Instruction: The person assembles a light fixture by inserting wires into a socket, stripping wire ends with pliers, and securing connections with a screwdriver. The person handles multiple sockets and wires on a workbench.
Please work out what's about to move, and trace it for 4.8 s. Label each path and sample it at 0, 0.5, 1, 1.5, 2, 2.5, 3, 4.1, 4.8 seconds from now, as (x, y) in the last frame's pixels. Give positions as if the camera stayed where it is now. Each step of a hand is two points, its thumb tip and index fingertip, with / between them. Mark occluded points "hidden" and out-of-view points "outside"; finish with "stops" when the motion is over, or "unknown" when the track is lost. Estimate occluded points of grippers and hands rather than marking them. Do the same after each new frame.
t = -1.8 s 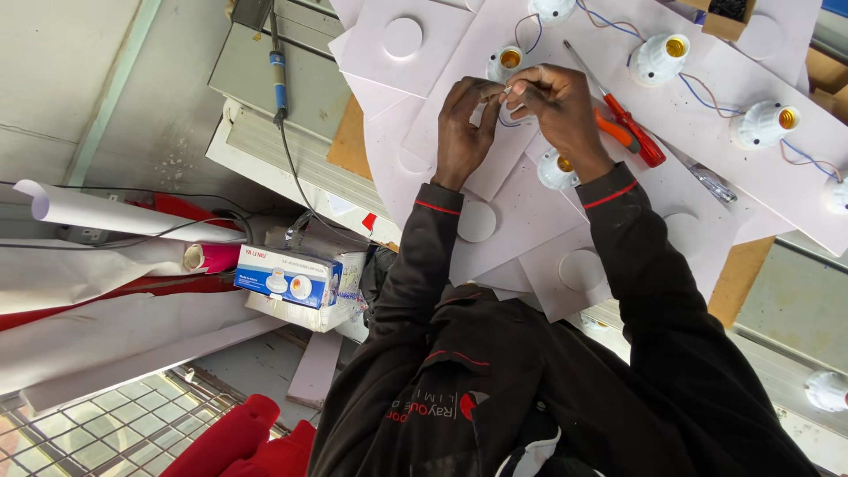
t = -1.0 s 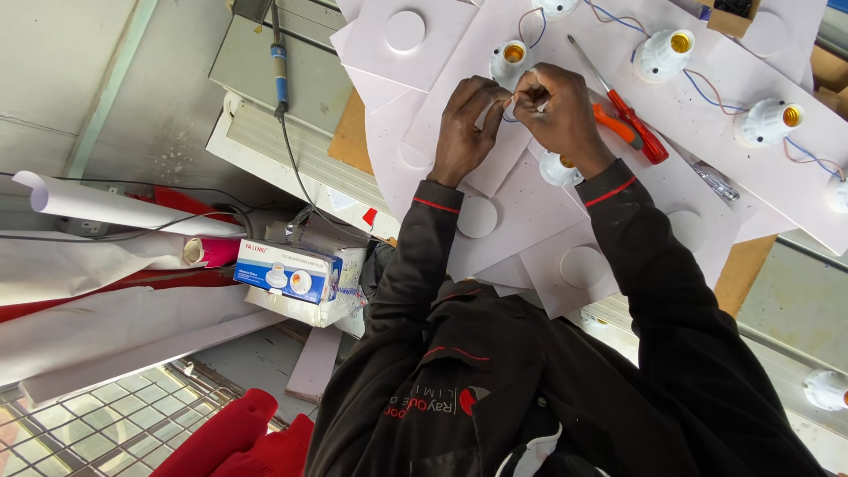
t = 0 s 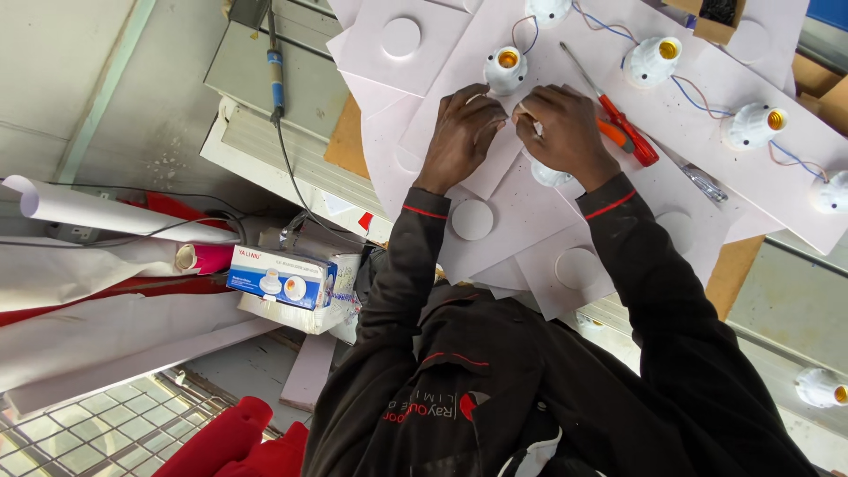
thin blue wire: (507, 117) (499, 101) (509, 104) (495, 97) (501, 96) (494, 93) (497, 96) (506, 97) hidden
left hand: (500, 120)/(505, 115) (501, 102)/(503, 104) (502, 106)/(512, 101) (494, 96)/(496, 99) (498, 100)/(504, 99) (491, 94)/(493, 97) (489, 97)/(488, 105) (497, 99)/(498, 101) (487, 99)/(495, 97)
right hand: (521, 114)/(527, 120) (520, 108)/(521, 80) (522, 100)/(525, 107) (520, 96)/(512, 98) (507, 92)/(515, 102) (512, 89)/(513, 75) (503, 93)/(509, 101) (515, 89)/(514, 95) (507, 97)/(501, 96)

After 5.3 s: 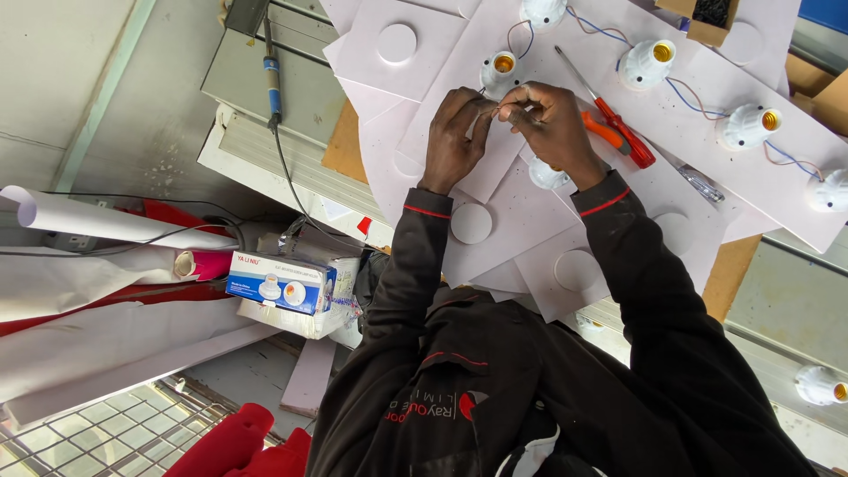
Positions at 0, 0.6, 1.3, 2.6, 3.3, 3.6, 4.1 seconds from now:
white bulb socket: (547, 174) (547, 174) (539, 153) (431, 97) (440, 107) stops
red screwdriver: (610, 115) (610, 115) (610, 115) (603, 114) (627, 93) (557, 86) (518, 76)
thin brown wire: (493, 107) (497, 113) (468, 135) (468, 135) (468, 135) (468, 135) hidden
left hand: (487, 108)/(496, 107) (491, 113)/(491, 116) (468, 132)/(468, 103) (416, 98)/(432, 84) (420, 92)/(456, 96) (421, 93)/(452, 103) (423, 92)/(447, 123)
right hand: (502, 111)/(500, 110) (509, 111)/(512, 113) (551, 168)/(550, 146) (626, 137)/(622, 114) (635, 93)/(656, 86) (593, 76)/(605, 54) (549, 62)/(583, 13)

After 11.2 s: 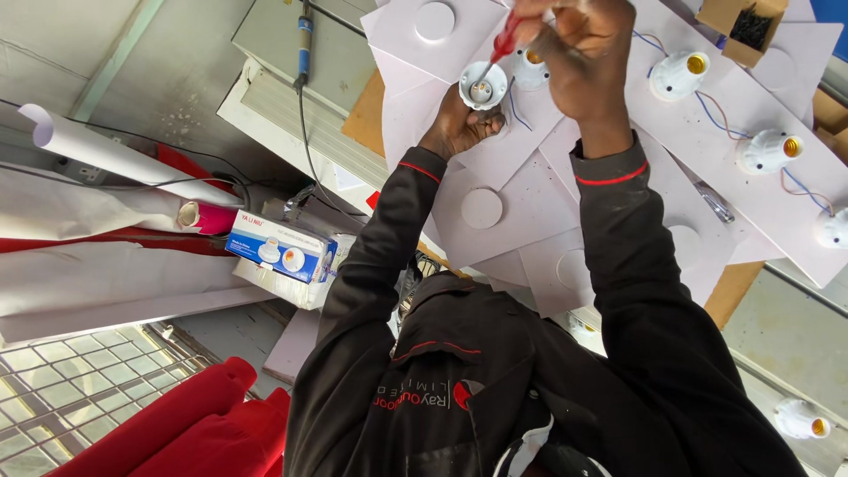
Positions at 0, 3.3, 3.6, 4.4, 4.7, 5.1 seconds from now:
white bulb socket: (482, 86) (489, 84) (476, 82) (458, 84) (467, 73) (484, 77)
red screwdriver: (505, 42) hidden (617, 93) (614, 123) stops
thin brown wire: hidden hidden hidden (499, 96) (505, 82) (508, 77)
left hand: (481, 84)/(488, 103) (470, 66)/(498, 85) (470, 80)/(490, 86) (458, 85)/(470, 89) (454, 77)/(472, 70) (461, 69)/(478, 64)

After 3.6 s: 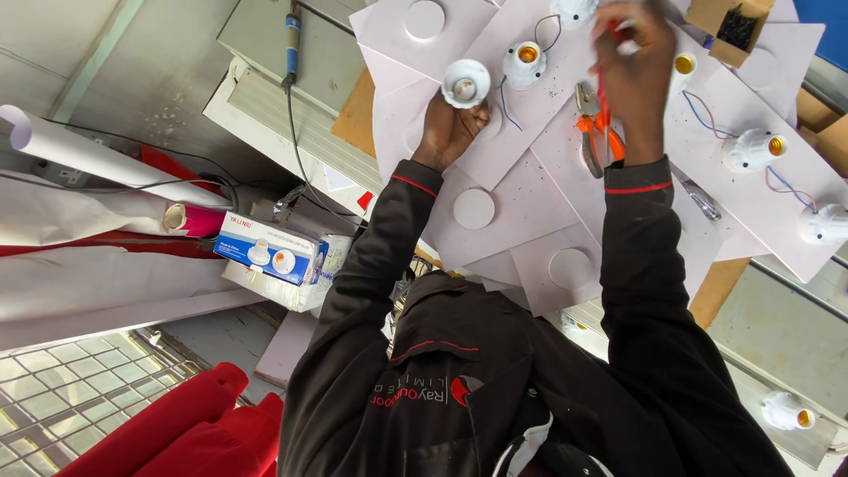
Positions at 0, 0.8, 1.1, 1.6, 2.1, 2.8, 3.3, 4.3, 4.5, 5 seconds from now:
white bulb socket: (465, 83) (447, 85) (455, 74) (473, 79) (480, 82) (482, 84) stops
red screwdriver: (604, 95) (601, 124) (601, 124) (601, 124) (601, 124) (601, 124) (601, 124) (600, 108) (611, 72) (569, 41)
thin brown wire: hidden (487, 98) (493, 84) (497, 79) (491, 81) (492, 84) stops
left hand: (459, 81)/(478, 88) (447, 86)/(459, 91) (442, 78)/(460, 71) (449, 71)/(466, 65) (455, 72)/(474, 71) (455, 72)/(474, 73) (458, 71)/(478, 73) (459, 75)/(479, 72) stops
right hand: (620, 28)/(614, 22) (485, 102)/(489, 106) (505, 86)/(504, 91) (508, 78)/(501, 78) (512, 81)/(500, 79) (522, 88)/(498, 82) (511, 87)/(498, 80) (590, 96)/(605, 63) (608, 54)/(627, 12) (617, 16)/outside

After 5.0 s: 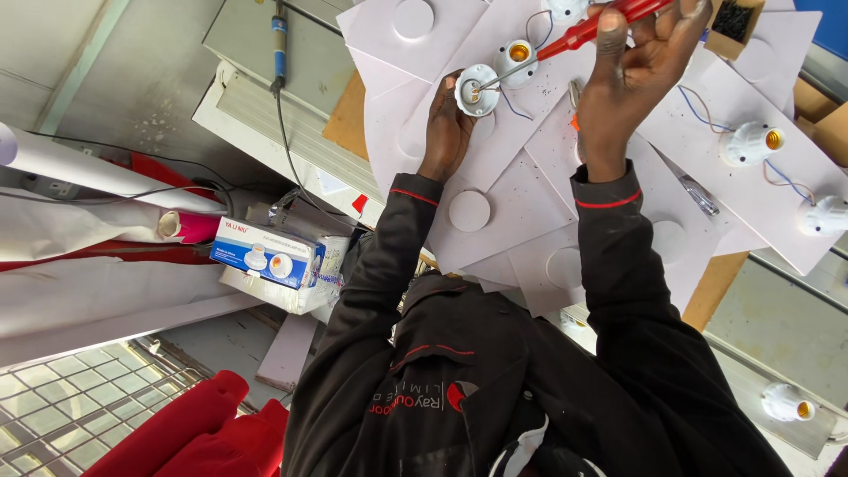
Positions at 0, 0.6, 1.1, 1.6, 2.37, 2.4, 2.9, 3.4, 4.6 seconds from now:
right hand: (613, 17)/outside (575, 29)/outside (586, 32)/outside (585, 37)/outside (588, 33)/(621, 16) (595, 30)/(621, 3) (587, 40)/outside (588, 25)/outside (625, 5)/outside

